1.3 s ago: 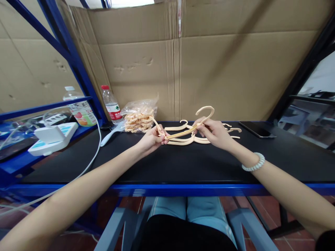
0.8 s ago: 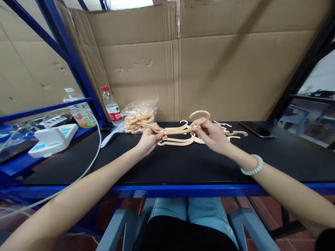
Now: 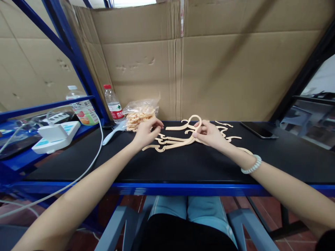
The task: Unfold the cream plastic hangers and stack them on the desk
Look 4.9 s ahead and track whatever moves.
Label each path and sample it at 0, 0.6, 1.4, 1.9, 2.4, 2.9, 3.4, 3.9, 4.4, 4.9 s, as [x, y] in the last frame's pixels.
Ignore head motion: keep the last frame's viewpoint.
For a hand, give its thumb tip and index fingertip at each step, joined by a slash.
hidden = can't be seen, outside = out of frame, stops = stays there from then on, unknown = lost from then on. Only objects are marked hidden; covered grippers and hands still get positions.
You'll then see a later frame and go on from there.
cream plastic hanger end piece: [224, 124] [224, 124] [224, 124] [224, 124] [224, 124] [224, 124] [224, 124] [228, 123] [212, 114] [175, 122]
left hand: [161, 129]/[163, 128] [170, 145]/[173, 147] [170, 146]/[177, 145] [170, 146]/[177, 145] [161, 130]/[167, 132] [163, 132]/[168, 134] [164, 134]/[170, 135] [166, 135]/[171, 135] [177, 135]/[178, 129] [183, 130]/[179, 130]
right hand: [193, 134]/[195, 127] [195, 138]/[195, 133] [204, 144]/[201, 139] [204, 142]/[200, 138] [211, 124]/[208, 123] [234, 119]/[231, 118] [229, 125]/[228, 122] [233, 124]/[230, 124] [216, 114]/[216, 114] [186, 129]/[186, 130]

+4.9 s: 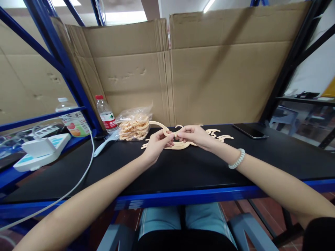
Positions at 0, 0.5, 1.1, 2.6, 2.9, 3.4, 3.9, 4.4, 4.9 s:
cream plastic hanger: [181, 132] [181, 132] [184, 122] [194, 136] [194, 136] [195, 138] [192, 134] [191, 135] [189, 145]
cream plastic hanger end piece: [164, 128] [158, 125] [157, 123] [158, 135] [158, 136] [158, 135] [149, 134] hidden hidden
left hand: [175, 136]/[172, 137] [165, 134]/[158, 135] [163, 132]/[160, 131] [170, 143]/[166, 141] [170, 144]/[167, 142] [170, 145]/[164, 140] [166, 137]/[160, 136] [183, 170]/[185, 172] [184, 167]/[187, 165]
right hand: [178, 134]/[178, 136] [199, 133]/[197, 134] [203, 125]/[202, 125] [194, 137]/[193, 138] [193, 138]/[193, 139] [192, 139]/[192, 140] [191, 134]/[193, 136] [189, 134]/[193, 133] [188, 141]/[188, 129]

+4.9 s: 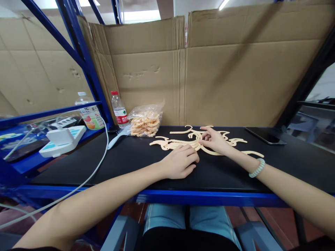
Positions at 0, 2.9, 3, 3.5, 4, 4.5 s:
left hand: [195, 166]/[198, 164] [189, 152]/[186, 141] [189, 151]/[186, 140] [187, 150]/[186, 140] [187, 150]/[187, 140] [191, 141]/[190, 137]

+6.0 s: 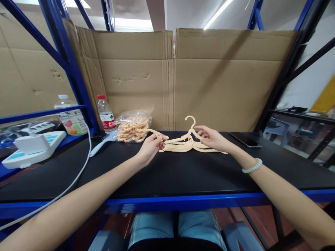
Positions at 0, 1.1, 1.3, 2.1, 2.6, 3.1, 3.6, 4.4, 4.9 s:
cream plastic hanger: [191, 131] [198, 138] [198, 138] [198, 140] [197, 141] [197, 141] [197, 141] [198, 136] [194, 144]
left hand: [166, 135]/[165, 138] [168, 140]/[164, 140] [168, 140]/[164, 140] [167, 143]/[163, 141] [169, 146]/[164, 144] [167, 144]/[164, 144] [169, 144]/[165, 144] [167, 138]/[162, 139] [182, 169]/[185, 170]
right hand: [202, 140]/[194, 131] [195, 139]/[193, 140] [196, 140]/[194, 141] [195, 142]/[192, 140] [195, 143]/[192, 142] [195, 143]/[192, 142] [194, 143]/[191, 142] [195, 136]/[194, 136] [192, 143]/[194, 140]

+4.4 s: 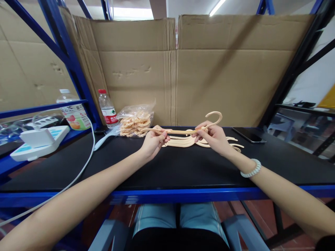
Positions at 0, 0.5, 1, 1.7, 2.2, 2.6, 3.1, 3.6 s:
cream plastic hanger: [192, 140] [192, 140] [192, 140] [189, 135] stops
cream plastic hanger: [194, 143] [194, 143] [194, 143] [189, 137] stops
cream plastic hanger: [201, 130] [197, 138] [195, 144] [188, 140] stops
left hand: [170, 133]/[164, 133] [184, 163]/[187, 164] [184, 163]/[187, 150] [174, 148]/[175, 138] [175, 147]/[175, 137] [174, 147]/[174, 137] [172, 144]/[169, 132] [167, 142]/[166, 132]
right hand: [198, 130]/[197, 131] [194, 138]/[196, 134] [195, 138]/[196, 130] [188, 139]/[191, 135] [189, 137]/[192, 134] [203, 128]/[204, 132] [205, 127]/[206, 129] [206, 144]/[204, 135]

